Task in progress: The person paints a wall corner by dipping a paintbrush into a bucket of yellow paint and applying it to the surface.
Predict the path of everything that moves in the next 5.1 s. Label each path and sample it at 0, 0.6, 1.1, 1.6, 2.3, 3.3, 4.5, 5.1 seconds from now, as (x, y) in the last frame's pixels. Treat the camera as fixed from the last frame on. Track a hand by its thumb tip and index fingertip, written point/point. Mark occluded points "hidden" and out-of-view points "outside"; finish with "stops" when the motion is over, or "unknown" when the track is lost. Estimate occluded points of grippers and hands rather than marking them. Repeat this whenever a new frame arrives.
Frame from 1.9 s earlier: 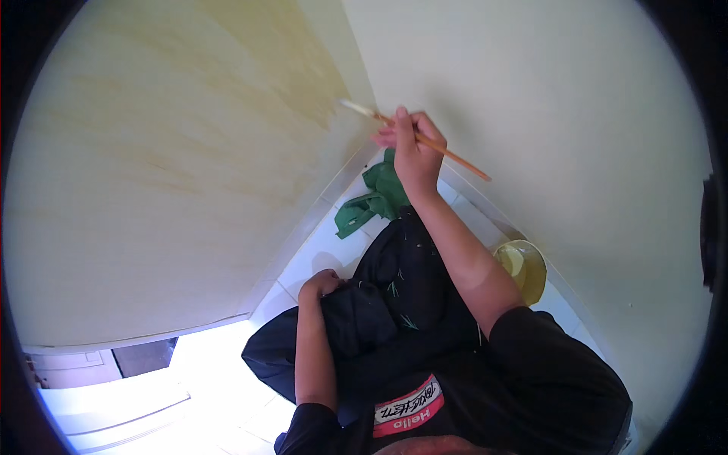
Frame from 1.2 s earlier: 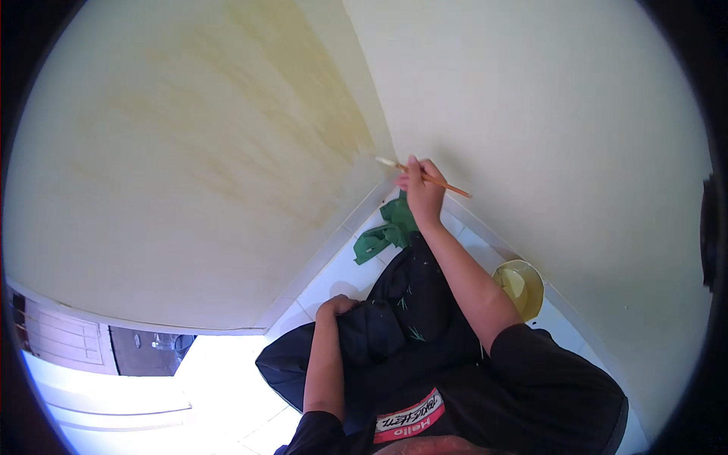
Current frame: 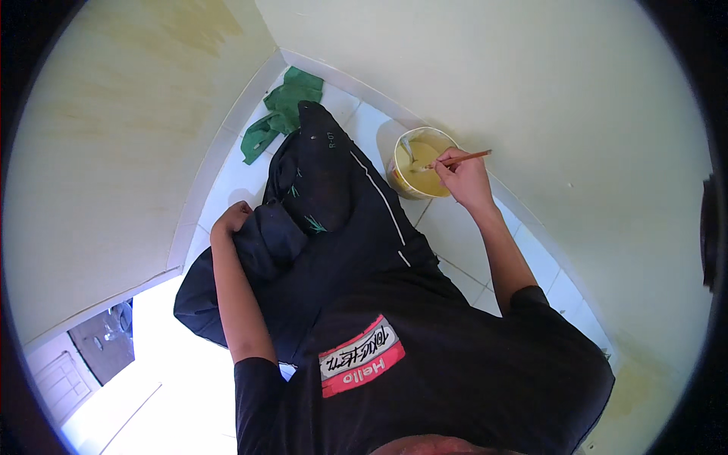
wooden-handled paintbrush: (453, 160) (461, 161) (511, 153) (504, 150) (515, 155) (509, 146) (494, 114) hidden
left hand: (254, 217)/(250, 214) (247, 219)/(251, 214) (250, 217)/(252, 212) (254, 212)/(253, 209) (254, 212)/(254, 210) (260, 209)/(256, 210) (262, 196)/(262, 193) (262, 193)/(261, 191)
right hand: (437, 164)/(440, 165) (444, 162)/(449, 165) (488, 146)/(493, 156) (481, 146)/(491, 156) (493, 149)/(497, 152) (489, 146)/(496, 155) (491, 102)/(487, 102) unknown

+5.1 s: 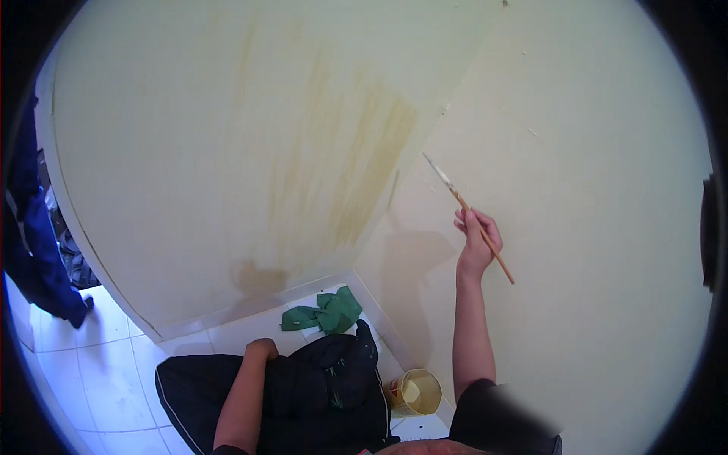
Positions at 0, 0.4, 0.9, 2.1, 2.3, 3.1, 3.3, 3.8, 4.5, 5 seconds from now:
wooden-handled paintbrush: (470, 215) (472, 176) (464, 186) (435, 228) (458, 192) (433, 225) (418, 253) (413, 257) (404, 270) (396, 275)
right hand: (472, 212)/(471, 209) (471, 171)/(469, 167) (459, 179)/(457, 180) (430, 222)/(427, 225) (458, 183)/(454, 184) (430, 219)/(427, 220) (412, 246)/(409, 250) (410, 248)/(407, 249) (398, 263)/(395, 265) (390, 267)/(387, 270)

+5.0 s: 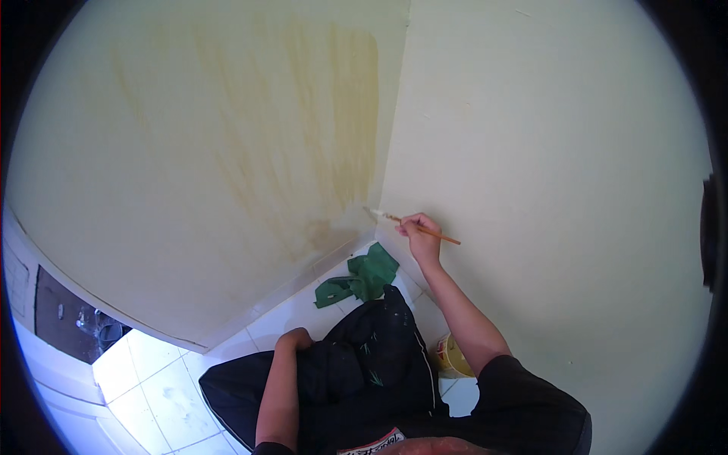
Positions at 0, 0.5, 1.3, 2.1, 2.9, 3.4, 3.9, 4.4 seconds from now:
wooden-handled paintbrush: (414, 225) (421, 214) (409, 232) (416, 211) (512, 350) (485, 357) (519, 349) (526, 358)
left hand: (315, 344)/(306, 342) (314, 346)/(306, 344) (315, 348)/(305, 346) (309, 350)/(301, 348) (306, 344)/(296, 343) (299, 342)/(294, 342) stops
right hand: (406, 218)/(403, 222) (415, 206)/(412, 208) (403, 225)/(401, 228) (407, 201)/(403, 205) (506, 344)/(505, 349) (478, 355)/(480, 356) (509, 349)/(509, 351) (514, 359)/(516, 360)

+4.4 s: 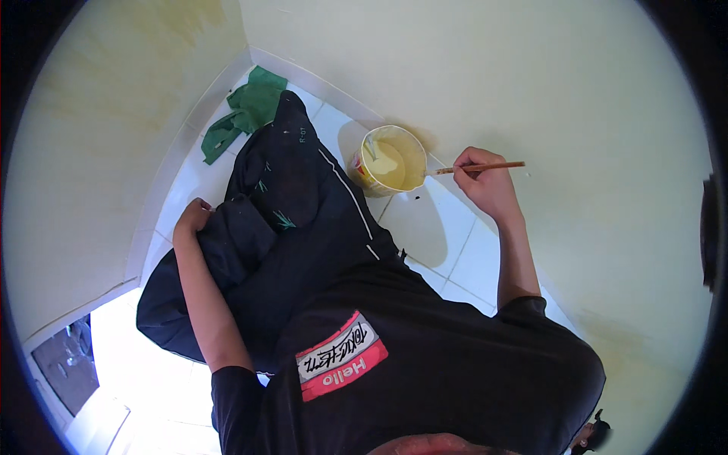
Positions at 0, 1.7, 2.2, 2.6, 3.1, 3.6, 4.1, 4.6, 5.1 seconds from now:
wooden-handled paintbrush: (474, 168) (480, 155) (485, 151) (469, 135) outside hidden hidden hidden hidden
left hand: (213, 213)/(207, 210) (217, 212)/(209, 211) (220, 210)/(213, 206) (226, 207)/(219, 204) (220, 213)/(214, 214) (223, 211)/(217, 214) stops
right hand: (459, 170)/(462, 171) (464, 146)/(468, 160) (469, 143)/(472, 155) (467, 123)/(466, 127) outside unknown

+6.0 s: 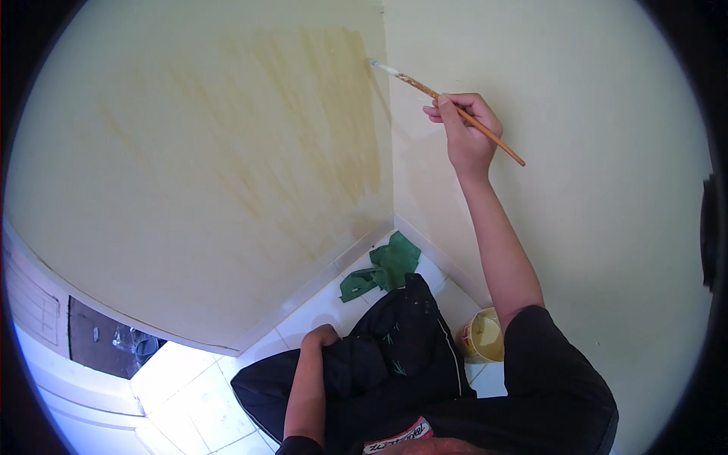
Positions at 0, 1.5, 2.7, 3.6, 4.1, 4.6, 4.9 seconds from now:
wooden-handled paintbrush: (452, 105) (431, 194) (435, 157) (429, 203) (429, 221) (524, 291) (535, 324)
right hand: (444, 102)/(443, 106) (430, 186)/(430, 189) (433, 160)/(432, 154) (426, 200)/(425, 199) (424, 218)/(423, 218) (529, 285)/(526, 289) (532, 317)/(531, 324)

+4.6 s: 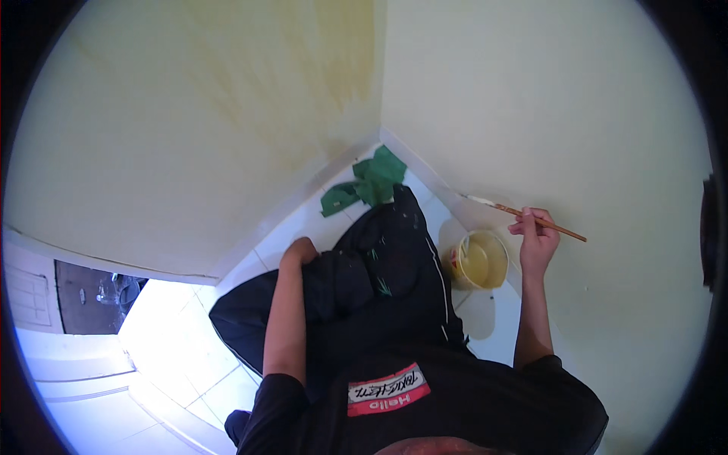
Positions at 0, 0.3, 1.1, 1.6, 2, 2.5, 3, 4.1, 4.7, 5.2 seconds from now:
wooden-handled paintbrush: (522, 214) (528, 252) (500, 264) (527, 257) (546, 259) (542, 257) (541, 256) (552, 262) (520, 186) (482, 25)
right hand: (527, 209)/(523, 213) (526, 244)/(525, 252) (496, 262)/(497, 266) (518, 250)/(518, 258) (538, 249)/(539, 261) (535, 248)/(538, 261) (532, 246)/(538, 260) (546, 263)/(547, 265) (529, 189)/(526, 186) (487, 28)/(482, 26)

